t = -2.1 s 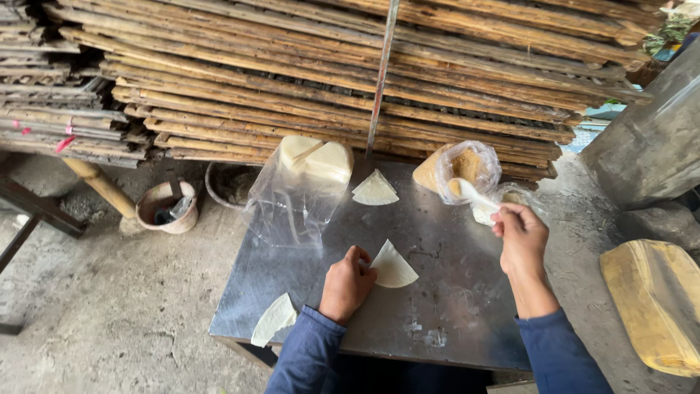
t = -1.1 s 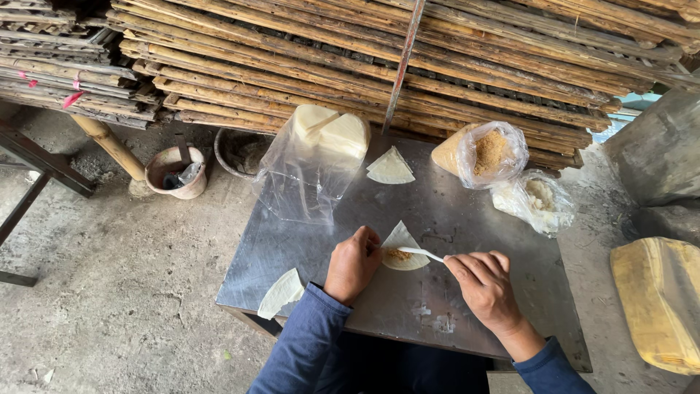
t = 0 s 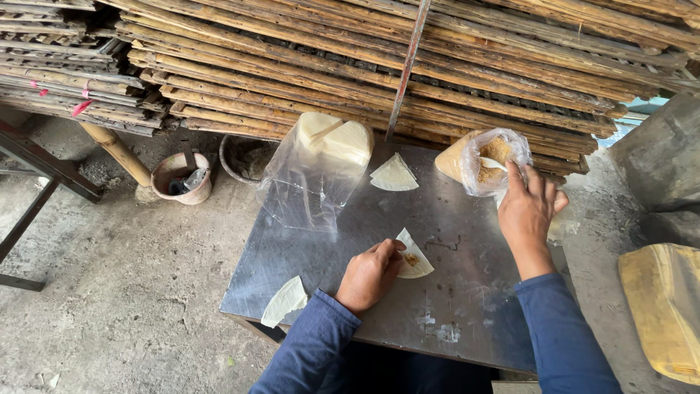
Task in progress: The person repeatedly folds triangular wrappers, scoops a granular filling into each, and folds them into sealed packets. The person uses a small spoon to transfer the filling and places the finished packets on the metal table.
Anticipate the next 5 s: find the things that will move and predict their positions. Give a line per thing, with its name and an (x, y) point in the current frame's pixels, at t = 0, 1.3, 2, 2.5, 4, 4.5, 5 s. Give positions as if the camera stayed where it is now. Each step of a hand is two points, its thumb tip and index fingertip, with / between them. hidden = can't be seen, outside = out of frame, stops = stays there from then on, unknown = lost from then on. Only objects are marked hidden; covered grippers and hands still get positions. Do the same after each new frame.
triangular pastry wrapper: (411, 258) (405, 255) (405, 255) (405, 253) (405, 246) stops
right hand: (512, 188)/(510, 167) (427, 268)/(428, 265) (415, 267)/(415, 256) (415, 277)/(411, 265) (411, 254)/(408, 251) stops

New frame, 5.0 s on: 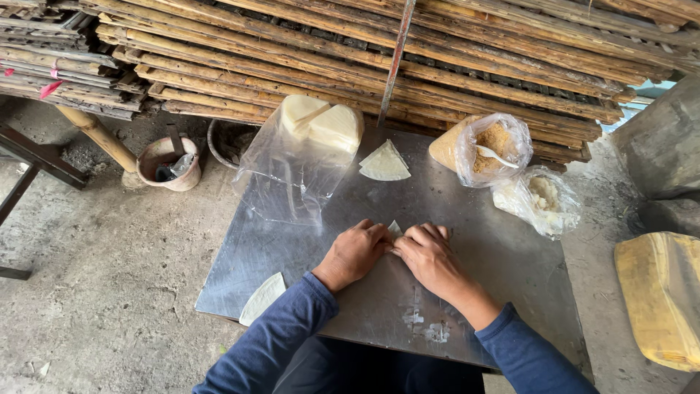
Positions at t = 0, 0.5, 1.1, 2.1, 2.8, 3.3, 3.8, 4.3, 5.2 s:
triangular pastry wrapper: (394, 239) (395, 236) (394, 235) (387, 222) (390, 215) outside hidden hidden hidden
left hand: (390, 245)/(386, 239) (388, 241)/(386, 234) (390, 238)/(384, 234) (374, 223)/(373, 214) (372, 216)/(370, 209) (371, 216)/(371, 209) (369, 217)/(369, 210) (360, 209)/(361, 198) (363, 209)/(365, 198)
right hand: (395, 251)/(398, 247) (398, 247)/(400, 240) (400, 239)/(400, 235) (412, 233)/(399, 210) (396, 215)/(396, 207) outside (385, 392)/(376, 382) (386, 195)/(384, 185) (386, 174)/(385, 168)

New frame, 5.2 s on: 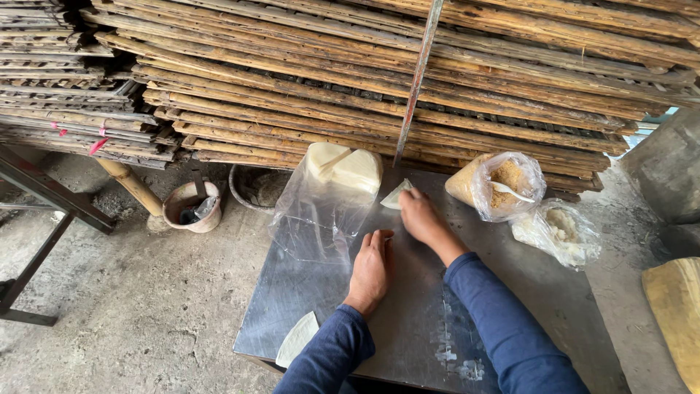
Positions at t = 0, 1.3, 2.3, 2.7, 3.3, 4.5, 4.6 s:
triangular pastry wrapper: (397, 196) (428, 274) (438, 295) (435, 287) (429, 315) (421, 319) (421, 318)
left hand: (387, 242)/(388, 232) (410, 294)/(410, 273) (430, 289)/(428, 284) (426, 281)/(427, 272) (406, 332)/(411, 324) (401, 330)/(396, 317) (401, 327)/(396, 315)
right hand: (404, 206)/(403, 201) (453, 286)/(454, 276) (424, 307)/(447, 273) (446, 284)/(450, 276) (452, 327)/(452, 321) (520, 202)/(520, 199) (525, 201)/(524, 199)

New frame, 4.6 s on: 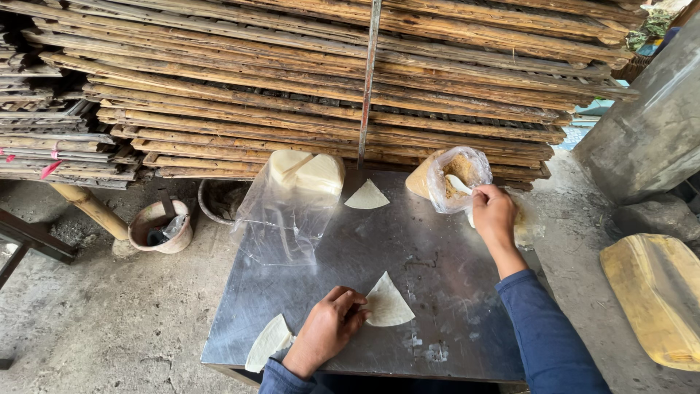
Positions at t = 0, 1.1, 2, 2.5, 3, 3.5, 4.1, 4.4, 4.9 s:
white plastic spoon: (460, 186) (403, 295) (391, 299) (477, 186) (450, 188) stops
triangular pastry wrapper: (386, 304) (385, 301) (385, 299) (385, 300) (389, 301) (385, 294) (383, 295) (384, 292) (382, 286)
left hand: (368, 315)/(363, 304) (363, 304)/(362, 296) (362, 305)/(363, 294) (361, 307)/(365, 297) (372, 306)/(374, 297) (373, 304)/(373, 298) (379, 306)/(377, 301) stops
right hand: (477, 193)/(477, 190) (430, 302)/(427, 295) (424, 316)/(415, 303) (504, 197)/(496, 192) (419, 315)/(414, 302) (405, 310)/(404, 304) (398, 301)/(389, 293) (390, 308)/(390, 301) (394, 314)/(385, 303)

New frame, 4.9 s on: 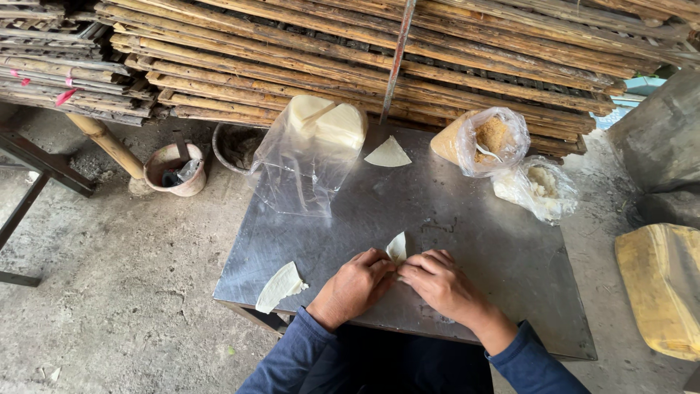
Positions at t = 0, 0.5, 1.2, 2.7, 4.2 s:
triangular pastry wrapper: (397, 252) (397, 251) (399, 249) (396, 242) (408, 233)
left hand: (393, 280)/(394, 266) (395, 284)/(396, 263) (392, 251)/(390, 247) (390, 246)/(386, 242) (394, 236)/(395, 227)
right hand: (407, 281)/(399, 269) (406, 270)/(403, 263) (406, 262)/(403, 255) (403, 253)/(400, 242) (411, 238)/(410, 225)

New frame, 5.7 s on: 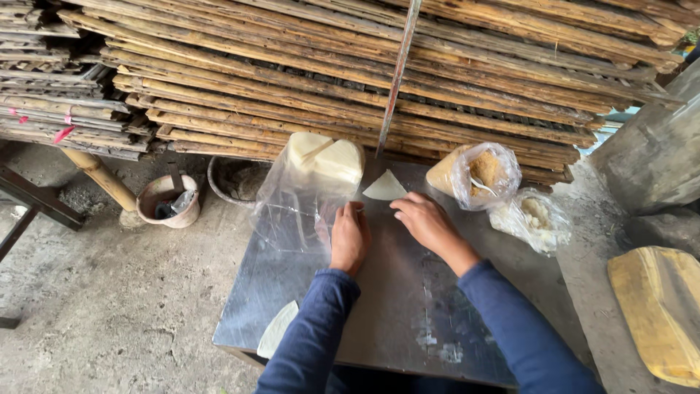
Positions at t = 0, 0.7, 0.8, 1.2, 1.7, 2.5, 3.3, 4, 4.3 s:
white plastic spoon: (480, 186) (480, 186) (480, 186) (480, 186) (480, 186) (480, 186) (480, 186) (483, 179) (488, 174)
triangular pastry wrapper: (385, 187) (387, 174) (397, 175) (419, 185) (401, 262) (405, 259) (422, 271) (417, 274) (414, 275)
left hand: (361, 212)/(359, 204) (363, 211)/(360, 202) (363, 209)/(360, 202) (370, 210)/(368, 210) (393, 239)/(382, 244) (393, 269)/(387, 249) (405, 278)/(395, 274) (393, 275)/(389, 268) (392, 273)/(386, 270)
right hand: (396, 215)/(393, 205) (398, 171)/(399, 168) (406, 169)/(408, 170) (435, 178)/(434, 177) (419, 276)/(411, 261) (426, 257)/(428, 256) (436, 273)/(442, 267) (486, 191)/(490, 186) (493, 190)/(497, 188)

